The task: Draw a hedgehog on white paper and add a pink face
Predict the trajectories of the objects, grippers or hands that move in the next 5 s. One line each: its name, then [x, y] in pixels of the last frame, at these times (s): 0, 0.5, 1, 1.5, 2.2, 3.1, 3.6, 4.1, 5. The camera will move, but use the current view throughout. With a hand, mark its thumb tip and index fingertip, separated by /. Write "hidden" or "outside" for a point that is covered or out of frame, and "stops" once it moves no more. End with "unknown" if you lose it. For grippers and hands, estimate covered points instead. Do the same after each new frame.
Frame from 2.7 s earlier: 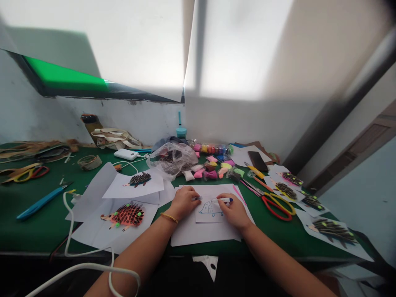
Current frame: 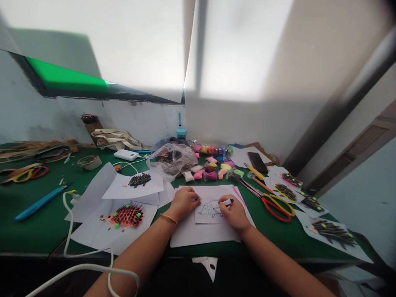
white marker with blue end: [227, 202] [228, 203] [230, 202] [227, 203] [232, 197] [238, 194] stops
right hand: [222, 203]/[219, 204] [223, 204]/[220, 205] [224, 204]/[221, 205] [223, 206]/[221, 207] [226, 196]/[224, 198] [238, 188]/[236, 192] [235, 188]/[232, 192] [234, 189]/[232, 192] [232, 190]/[230, 194]

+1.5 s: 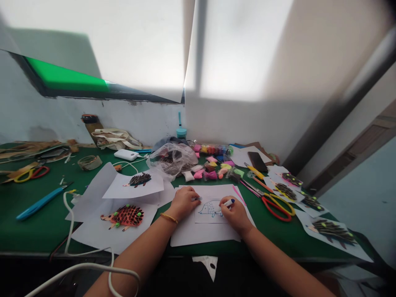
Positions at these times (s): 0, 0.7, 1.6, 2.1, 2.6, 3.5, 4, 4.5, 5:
white marker with blue end: [228, 203] [233, 196] [238, 193] [236, 193] [236, 193] [235, 194] [227, 196] stops
right hand: [223, 205]/[221, 207] [226, 196]/[224, 198] [238, 188]/[236, 191] [235, 188]/[232, 191] [235, 188]/[232, 192] [232, 189]/[230, 194] [221, 196]/[218, 198] stops

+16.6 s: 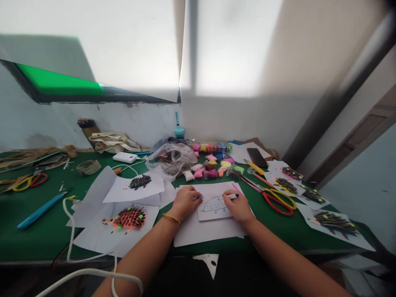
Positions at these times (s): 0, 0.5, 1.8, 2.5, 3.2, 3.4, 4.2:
right hand: [225, 196]/[223, 199] [225, 196]/[223, 199] [227, 198]/[225, 201] [231, 199]/[229, 203] [228, 201]/[225, 204] [229, 201]/[227, 204] [232, 201]/[229, 204]

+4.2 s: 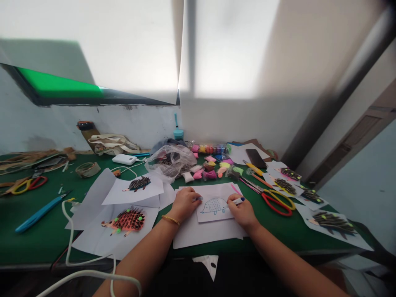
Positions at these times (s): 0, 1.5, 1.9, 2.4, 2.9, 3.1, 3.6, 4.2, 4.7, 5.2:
right hand: [231, 202]/[228, 205] [229, 200]/[227, 204] [228, 201]/[225, 204] [227, 199]/[225, 202] [228, 198]/[225, 201] [226, 198]/[224, 201] [227, 197]/[225, 200] [227, 196]/[224, 199] [225, 197]/[223, 198] [229, 196]/[227, 199]

